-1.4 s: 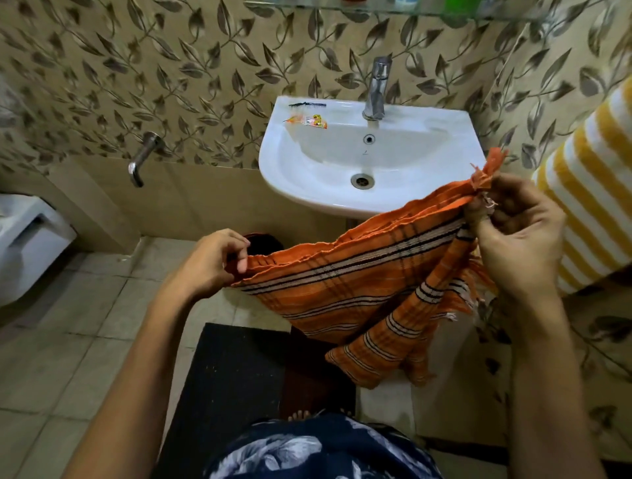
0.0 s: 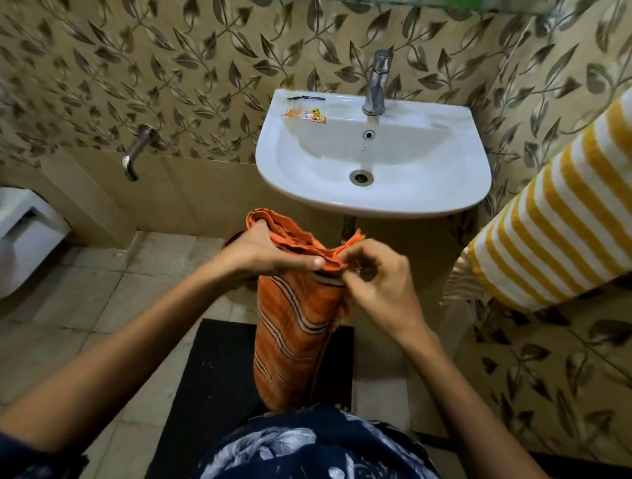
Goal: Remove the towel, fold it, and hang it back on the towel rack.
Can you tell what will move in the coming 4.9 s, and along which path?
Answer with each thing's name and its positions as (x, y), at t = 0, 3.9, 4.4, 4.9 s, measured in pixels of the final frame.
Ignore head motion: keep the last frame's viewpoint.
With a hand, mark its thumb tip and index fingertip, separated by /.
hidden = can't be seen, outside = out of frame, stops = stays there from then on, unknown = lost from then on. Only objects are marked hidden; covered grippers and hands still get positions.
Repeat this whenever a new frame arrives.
orange plaid towel: (294, 311) outside outside outside

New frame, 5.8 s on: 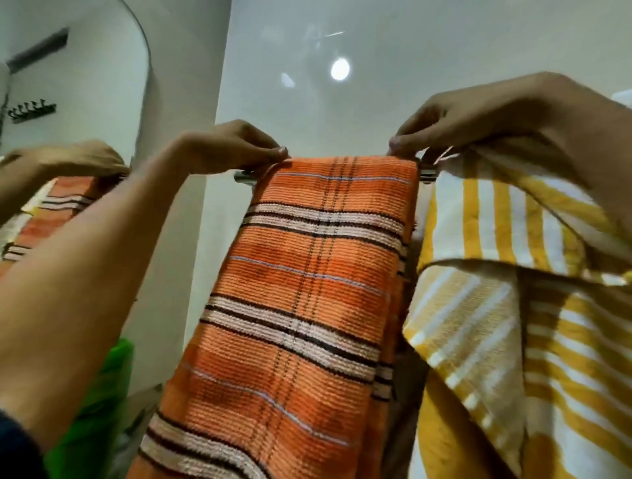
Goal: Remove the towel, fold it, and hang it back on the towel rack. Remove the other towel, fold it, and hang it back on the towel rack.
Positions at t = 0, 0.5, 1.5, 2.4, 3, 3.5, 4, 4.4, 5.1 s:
orange plaid towel: (301, 316) (313, 305) (313, 300) outside stops
yellow and white striped towel: (518, 316) (518, 316) (549, 372) outside outside hidden hidden hidden hidden
left hand: (286, 159)/(287, 174) (294, 159)/(293, 154) (365, 157)/(367, 154) outside unknown
right hand: (384, 154)/(389, 171) (402, 167)/(397, 177) (445, 150)/(444, 156) outside/(607, 133) unknown

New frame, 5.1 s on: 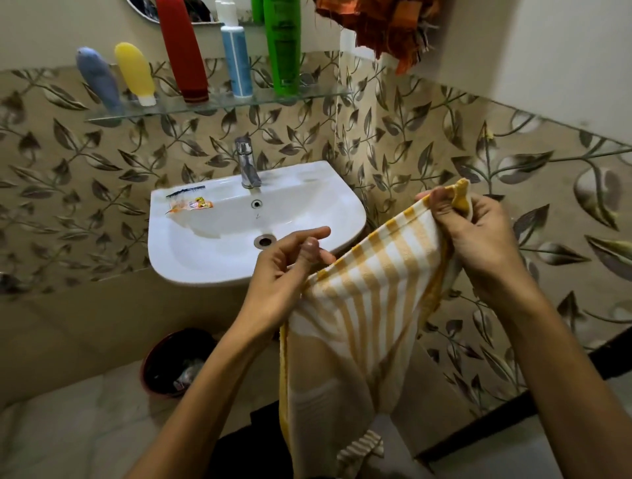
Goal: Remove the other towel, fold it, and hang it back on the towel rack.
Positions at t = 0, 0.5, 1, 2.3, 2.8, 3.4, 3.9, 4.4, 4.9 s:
yellow and white striped towel: (357, 321) (394, 353) (398, 346) (364, 397) (378, 364) (361, 365) (357, 416) (336, 395) (345, 390)
left hand: (327, 241)/(336, 233) (331, 313)/(335, 311) (338, 318)/(362, 310) (356, 312)/(361, 336) (315, 328)/(316, 338) (339, 341)/(349, 344) (339, 325)/(352, 341) (326, 352)/(317, 376) (294, 353)/(306, 364)
right hand: (430, 186)/(417, 198) (419, 180)/(405, 200) (389, 204)/(384, 234) (386, 278)/(376, 287) (435, 232)/(415, 210) (392, 251)/(383, 261) (344, 333)/(300, 317) (353, 292)/(343, 294) (391, 294)/(367, 271)

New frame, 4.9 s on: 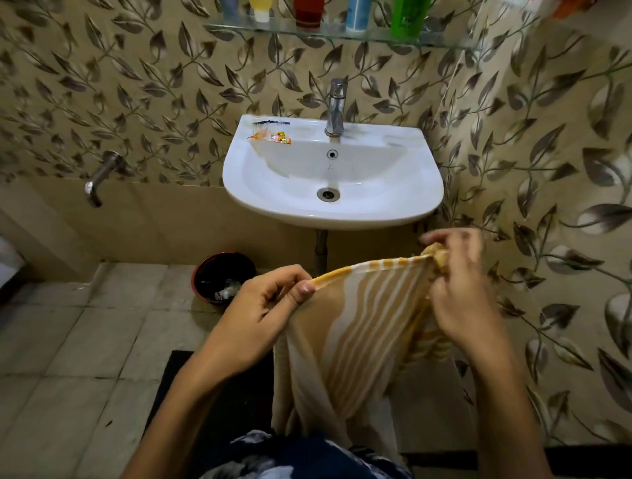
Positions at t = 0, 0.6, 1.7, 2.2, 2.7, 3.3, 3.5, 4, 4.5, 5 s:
yellow and white striped towel: (351, 341) (336, 347) (323, 347) (297, 377) (313, 358) (288, 367) (286, 363) (248, 342) (218, 356) (153, 383)
left hand: (312, 280)/(321, 298) (313, 285)/(293, 315) (284, 290)/(260, 319) (312, 298)/(314, 319) (270, 298)/(244, 329) (270, 311)/(245, 339) (263, 311)/(248, 335) (207, 287)/(209, 313) (224, 330)/(225, 342) (204, 300)/(218, 325)
right hand: (438, 273)/(419, 238) (415, 257)/(399, 252) (429, 262)/(412, 260) (312, 324)/(295, 324) (429, 293)/(406, 277) (364, 303)/(347, 295) (356, 306)/(328, 276) (307, 290)/(293, 292) (242, 310)/(231, 299) (196, 335)/(186, 297)

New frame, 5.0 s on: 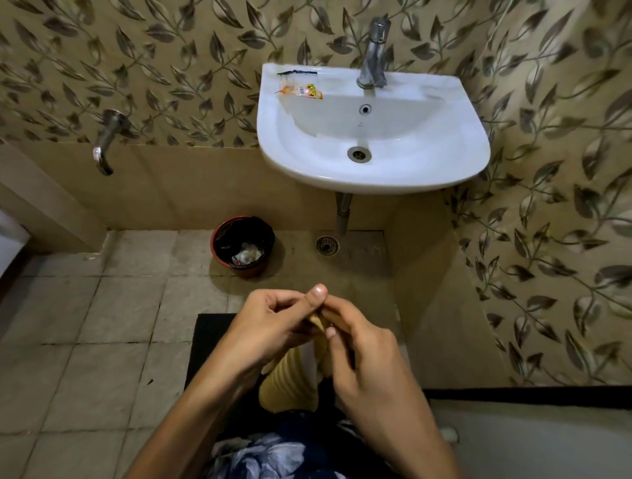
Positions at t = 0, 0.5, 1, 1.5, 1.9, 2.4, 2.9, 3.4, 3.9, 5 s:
yellow and white striped towel: (296, 370) (303, 362) (301, 348) (294, 325) (292, 319) (282, 297) (310, 341) (293, 320) (304, 344) (315, 346)
left hand: (327, 288)/(336, 310) (331, 298)/(329, 323) (328, 278)/(324, 298) (311, 245)/(311, 267) (278, 227)/(284, 248) (206, 203)/(218, 211) (318, 310)/(303, 309) (268, 258)/(268, 256) (308, 314)/(300, 313) (322, 324)/(319, 318)
right hand: (325, 322)/(308, 286) (311, 310)/(301, 295) (309, 312)/(327, 306) (290, 341)/(301, 334) (309, 328)/(319, 333) (335, 310)/(346, 334) (302, 317)/(332, 329) (331, 345)/(355, 359) (295, 338)/(326, 346) (315, 370)/(359, 356)

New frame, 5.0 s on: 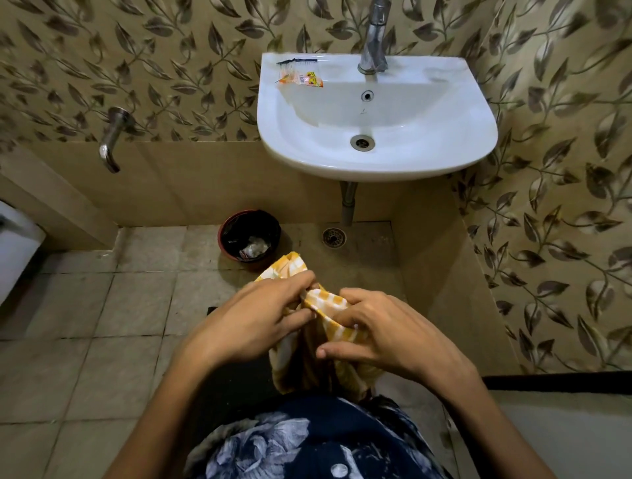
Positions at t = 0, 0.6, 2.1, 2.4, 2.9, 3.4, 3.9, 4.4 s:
yellow and white striped towel: (314, 331) (318, 339) (326, 327) (352, 328) (353, 298) (354, 241) (373, 232) (375, 233)
left hand: (321, 310)/(317, 303) (291, 288)/(286, 290) (288, 313)/(277, 306) (336, 335)/(328, 336) (380, 312)/(370, 287) (369, 249)/(368, 235) (289, 264)/(296, 257) (280, 202)/(284, 196)
right hand: (314, 354)/(359, 340) (358, 371)/(385, 360) (394, 339)/(384, 316) (397, 318)/(386, 322) (364, 292)/(371, 275) (389, 229)/(384, 208) (441, 185)/(445, 154) (490, 210)/(486, 190)

